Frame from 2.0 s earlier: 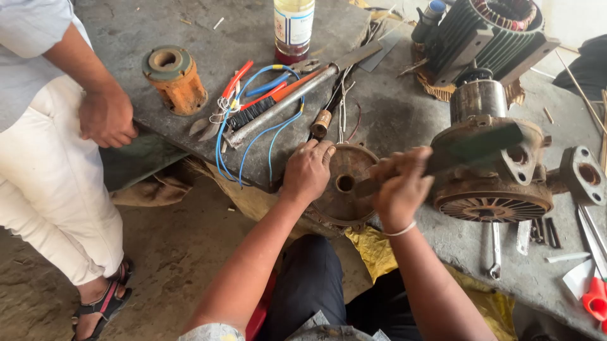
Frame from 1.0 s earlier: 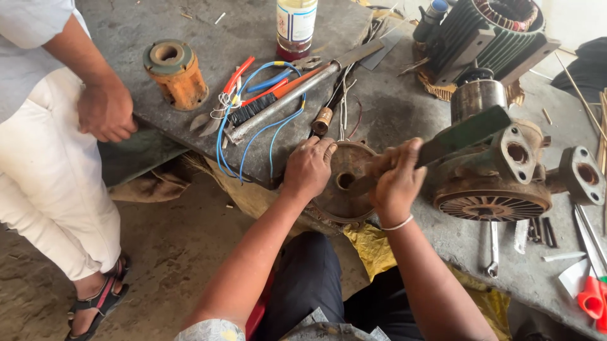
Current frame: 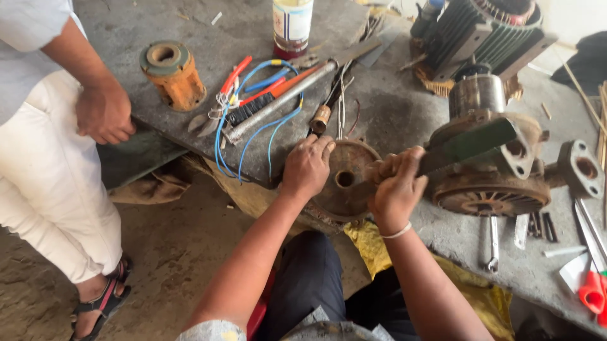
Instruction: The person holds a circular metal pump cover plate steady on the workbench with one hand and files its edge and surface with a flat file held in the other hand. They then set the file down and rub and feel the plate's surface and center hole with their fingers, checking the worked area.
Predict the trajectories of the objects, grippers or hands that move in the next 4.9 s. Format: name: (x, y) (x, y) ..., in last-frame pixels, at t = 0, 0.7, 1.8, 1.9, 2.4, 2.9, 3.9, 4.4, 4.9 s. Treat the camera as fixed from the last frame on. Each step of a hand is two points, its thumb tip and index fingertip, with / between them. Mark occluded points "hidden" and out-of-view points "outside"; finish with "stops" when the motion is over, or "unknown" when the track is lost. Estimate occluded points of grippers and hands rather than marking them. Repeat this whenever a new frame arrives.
long flat dark green file: (432, 162) (444, 164) (429, 151) (464, 156) (419, 158) (417, 151) (462, 149) (468, 142) (442, 140)
left hand: (332, 144)/(331, 141) (333, 144)/(331, 140) (317, 160)/(320, 137) (318, 157)/(319, 135) (336, 130)/(329, 133) (335, 138)/(340, 124) (335, 142)/(341, 131) stops
right hand: (431, 147)/(410, 172) (435, 147)/(410, 156) (434, 136)/(414, 159) (449, 142)/(422, 164) (400, 149)/(386, 166) (405, 140)/(391, 161) (443, 136)/(413, 162) (443, 130)/(415, 158) (427, 130)/(402, 152)

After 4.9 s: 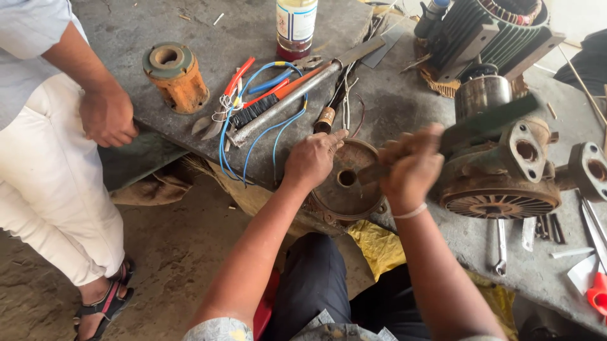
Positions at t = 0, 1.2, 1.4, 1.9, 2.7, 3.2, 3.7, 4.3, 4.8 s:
long flat dark green file: (448, 140) (431, 149) (438, 153) (453, 158) (452, 157) (466, 157) (472, 152) (441, 152) (459, 139)
left hand: (340, 144)/(345, 133) (335, 143)/(343, 133) (333, 141)/(343, 131) (332, 144)/(339, 132) (324, 149)/(331, 132) stops
right hand: (432, 131)/(407, 152) (432, 132)/(411, 154) (427, 141)/(405, 153) (443, 141)/(415, 161) (436, 144)/(401, 160) (441, 145)/(416, 163) (448, 140)/(422, 163) (423, 140)/(401, 151) (446, 130)/(421, 150)

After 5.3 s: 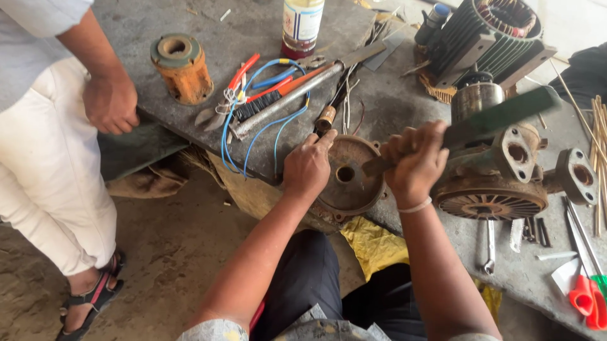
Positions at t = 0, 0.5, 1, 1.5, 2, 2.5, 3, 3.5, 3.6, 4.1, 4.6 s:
long flat dark green file: (459, 134) (446, 129) (466, 153) (436, 151) (428, 155) (423, 157) (426, 164) (417, 157) (420, 152) (460, 147) (459, 153)
left hand: (323, 147)/(332, 130) (324, 146)/(332, 131) (319, 149)/(331, 130) (319, 148)/(328, 130) (318, 149)/(327, 130) (318, 148)/(327, 129) (317, 150)/(326, 129) (347, 130)/(341, 130) (345, 132)/(339, 129) (344, 138)/(338, 134) (343, 137)/(337, 135)
right hand: (437, 124)/(414, 149) (426, 120)/(405, 146) (445, 142)/(416, 167) (426, 143)/(403, 163) (425, 148)/(404, 166) (423, 144)/(405, 161) (419, 151)/(399, 169) (401, 146)/(387, 164) (408, 141)/(391, 161) (448, 136)/(416, 156) (441, 138)/(414, 160)

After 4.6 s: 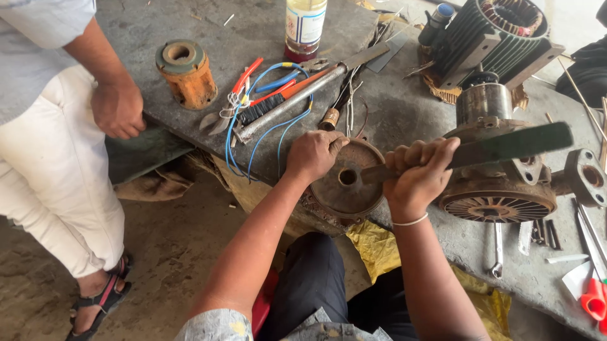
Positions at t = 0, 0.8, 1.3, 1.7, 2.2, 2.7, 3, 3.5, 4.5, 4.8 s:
long flat dark green file: (465, 154) (462, 155) (464, 154) (432, 150) (429, 148) (426, 142) (440, 135) (441, 135) (431, 147) (446, 153)
left hand: (348, 139)/(342, 137) (348, 139)/(343, 137) (349, 139)/(342, 137) (346, 138)/(341, 137) (347, 139)/(342, 139) (347, 139)/(341, 139) (346, 138)/(341, 139) (346, 137)/(341, 137) (332, 142)/(330, 145) (333, 142)/(330, 144)
right hand: (446, 139)/(420, 161) (448, 143)/(419, 165) (446, 139)/(419, 160) (433, 140)/(408, 159) (432, 132)/(412, 154) (418, 130)/(402, 151) (430, 125)/(409, 147) (428, 124)/(409, 146) (426, 136)/(409, 158) (439, 142)/(413, 162)

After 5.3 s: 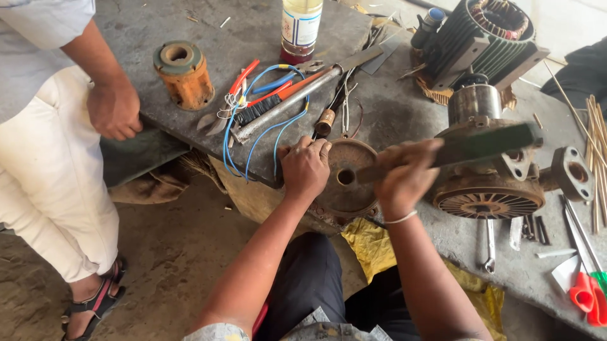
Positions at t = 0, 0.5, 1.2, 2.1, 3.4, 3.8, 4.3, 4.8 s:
long flat dark green file: (446, 154) (424, 157) (457, 146) (422, 151) (424, 157) (457, 157) (450, 154) (445, 159)
left hand: (328, 143)/(326, 144) (321, 148)/(322, 138) (343, 139)/(339, 136) (345, 140)/(342, 136) (339, 140)/(336, 136) (337, 141)/(333, 137) stops
right hand: (433, 144)/(408, 160) (410, 147)/(393, 168) (435, 135)/(411, 158) (423, 137)/(402, 160) (425, 142)/(405, 163) (443, 143)/(415, 166) (438, 144)/(412, 161) (434, 147)/(409, 163)

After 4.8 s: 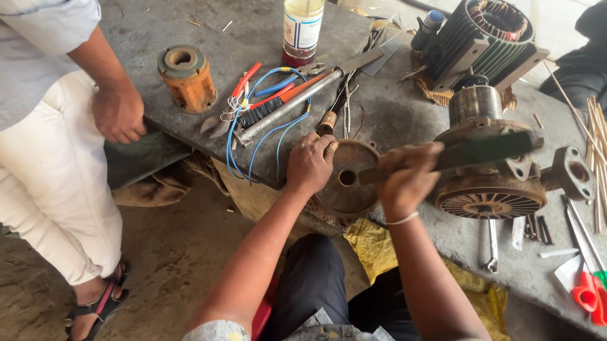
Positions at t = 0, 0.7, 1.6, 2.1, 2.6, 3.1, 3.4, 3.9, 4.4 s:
long flat dark green file: (447, 159) (423, 156) (421, 154) (426, 149) (451, 157) (457, 160) (433, 160) (447, 161) (463, 161)
left hand: (336, 143)/(332, 139) (335, 143)/(332, 139) (356, 136)/(346, 134) (345, 139)/(339, 139) (346, 139)/(340, 139) (345, 138)/(340, 139) (346, 138)/(340, 140) (346, 138)/(341, 140) (336, 140)/(328, 147)
right hand: (436, 148)/(411, 164) (426, 139)/(407, 162) (411, 145)/(394, 165) (419, 134)/(397, 150) (444, 148)/(411, 158) (443, 146)/(415, 165) (425, 149)/(392, 163) (439, 149)/(410, 168) (445, 143)/(418, 165)

